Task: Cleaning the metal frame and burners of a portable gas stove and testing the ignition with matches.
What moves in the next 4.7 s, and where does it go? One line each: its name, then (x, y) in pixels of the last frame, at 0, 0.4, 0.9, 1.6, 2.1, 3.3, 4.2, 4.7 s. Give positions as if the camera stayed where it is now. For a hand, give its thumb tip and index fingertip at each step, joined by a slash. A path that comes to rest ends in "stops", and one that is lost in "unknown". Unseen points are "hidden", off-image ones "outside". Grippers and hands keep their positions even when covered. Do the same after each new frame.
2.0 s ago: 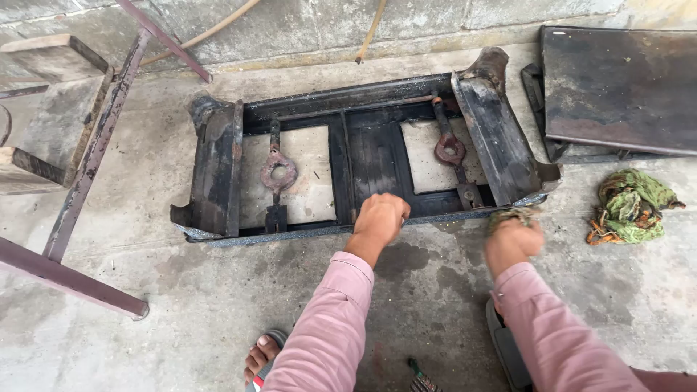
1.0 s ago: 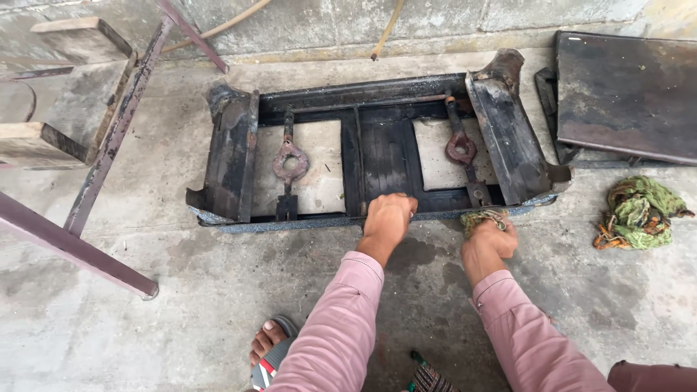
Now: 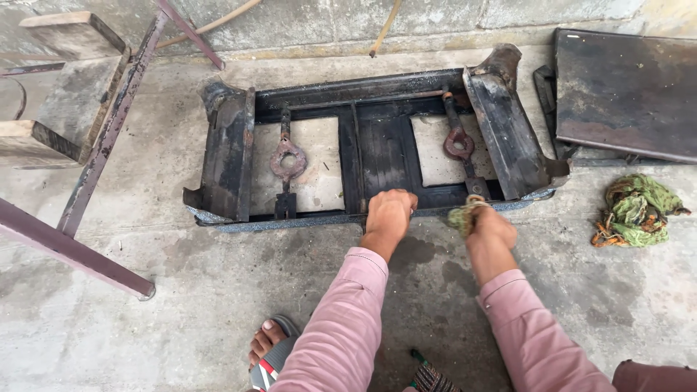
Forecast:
small green cleaning rag: (466, 215) (454, 212) (434, 217) (433, 213) (440, 216) (464, 211) (433, 214) (436, 210)
right hand: (444, 214)/(453, 211) (457, 222)/(467, 221) (489, 245)/(502, 246) (426, 212)/(440, 215) (450, 213)/(457, 215) (471, 206)/(470, 215) (437, 206)/(433, 206) (455, 207)/(439, 216)

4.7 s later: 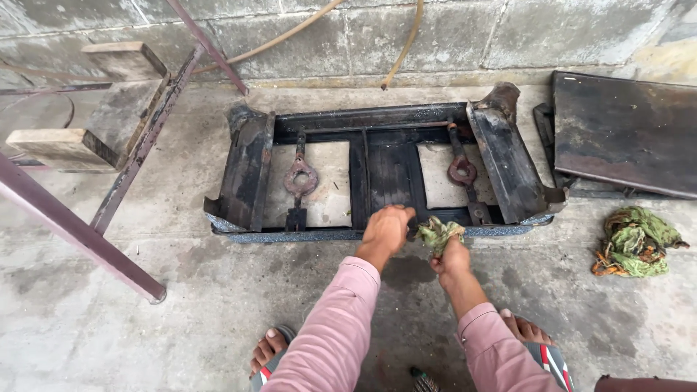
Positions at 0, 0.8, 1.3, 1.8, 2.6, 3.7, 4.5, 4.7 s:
small green cleaning rag: (438, 233) (423, 242) (400, 248) (472, 245) (409, 244) (373, 252) (374, 258) (386, 277)
left hand: (402, 228)/(411, 216) (386, 233)/(393, 230) (390, 236)/(394, 231) (388, 233)/(396, 231) (353, 216)/(358, 206) (343, 242)/(344, 241) (344, 242)/(346, 242) (345, 249)/(345, 249)
right hand: (456, 231)/(441, 238) (416, 239)/(421, 241) (409, 244)/(415, 248) (433, 237)/(437, 240) (413, 240)/(414, 241) (372, 255)/(374, 262) (378, 262)/(380, 268) (389, 281)/(388, 275)

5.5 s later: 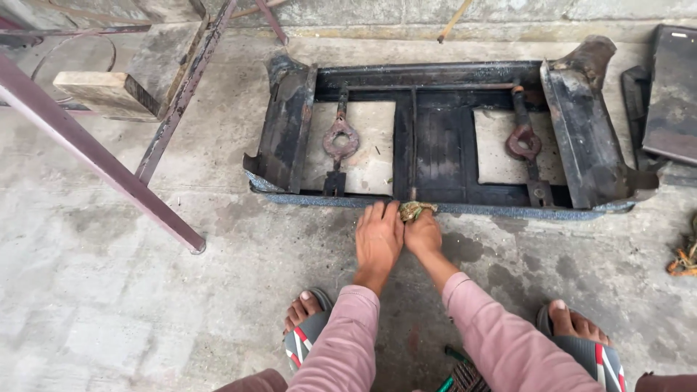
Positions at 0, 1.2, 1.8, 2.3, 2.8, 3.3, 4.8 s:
small green cleaning rag: (415, 210) (424, 210) (405, 215) (405, 226) (411, 213) (405, 225) (385, 227)
left hand: (399, 217)/(397, 204) (399, 220)/(397, 219) (384, 223)/(382, 217) (394, 227)/(388, 218) (395, 222)/(391, 214) (388, 221)/(388, 211) (372, 238)/(371, 226)
right hand: (411, 213)/(423, 212) (419, 213)/(431, 213) (421, 214)/(411, 215) (417, 229)/(418, 234) (409, 220)/(407, 219) (408, 224)/(399, 223) (393, 227)/(390, 222)

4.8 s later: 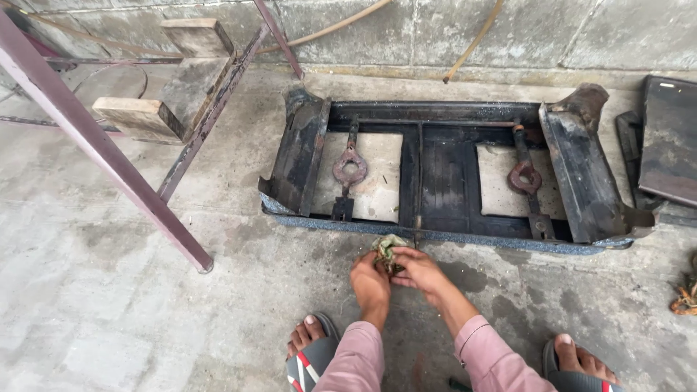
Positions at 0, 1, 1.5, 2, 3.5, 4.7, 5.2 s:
small green cleaning rag: (390, 252) (407, 233) (407, 231) (405, 233) (373, 229) (381, 228) (344, 230)
left hand: (377, 262)/(376, 251) (407, 233)/(403, 230) (413, 231)/(409, 228) (400, 228)/(398, 227) (364, 228)/(359, 229) (386, 231)/(383, 228) (336, 232)/(333, 227)
right hand: (398, 252)/(394, 248) (427, 227)/(422, 219) (427, 229)/(423, 223) (429, 231)/(423, 222) (431, 230)/(427, 226) (405, 224)/(395, 204) (384, 222)/(376, 212)

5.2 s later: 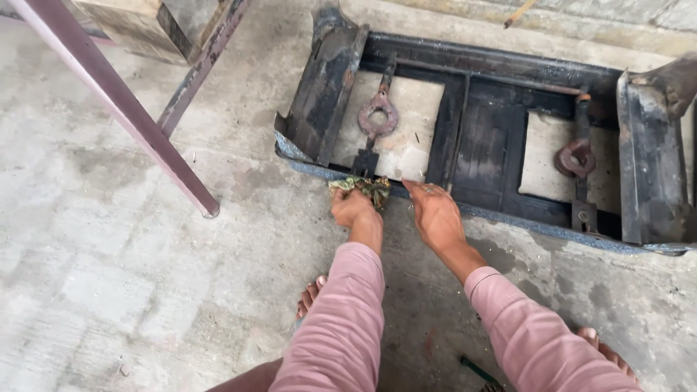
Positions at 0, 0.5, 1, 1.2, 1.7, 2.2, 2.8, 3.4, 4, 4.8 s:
small green cleaning rag: (363, 189) (387, 199) (309, 174) (300, 172) (318, 175) (370, 191) (469, 207) (512, 186) (521, 213) (524, 211)
left hand: (354, 191)/(352, 185) (403, 204)/(396, 202) (300, 174)/(297, 172) (290, 176)/(284, 170) (327, 175)/(321, 173) (391, 192)/(388, 192) (474, 177)/(474, 170) (517, 188)/(513, 175) (466, 217)/(469, 200) (419, 193)/(420, 184)
right hand: (414, 192)/(406, 179) (419, 200)/(404, 184) (420, 200)/(403, 182) (421, 198)/(406, 183) (415, 197)/(404, 185) (418, 200)/(404, 180) (490, 199)/(493, 173) (529, 187)/(531, 171) (519, 235)/(524, 199) (525, 231)/(536, 205)

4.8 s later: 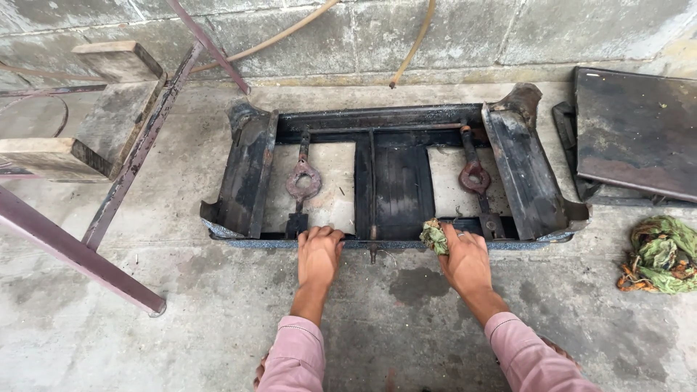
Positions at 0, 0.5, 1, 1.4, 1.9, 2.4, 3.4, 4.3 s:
blue speckled gas stove frame: (392, 175) (391, 175) (392, 180) (387, 166) (398, 133) (400, 92) (400, 79) (399, 92)
small green cleaning rag: (435, 235) (434, 236) (436, 230) (439, 195) (449, 125) (451, 36) (433, 9) outside
left hand: (343, 244)/(342, 235) (339, 242)/(338, 239) (336, 233)/(332, 233) (330, 207)/(329, 203) (325, 125)/(314, 122) (329, 51)/(323, 42) (316, 59)/outside (312, 56)/outside
right hand: (441, 252)/(441, 228) (441, 250)/(440, 228) (444, 241)/(443, 222) (431, 208)/(444, 188) (439, 137)/(455, 134) (435, 49)/(448, 43) (441, 84)/(413, 7) (455, 74)/outside

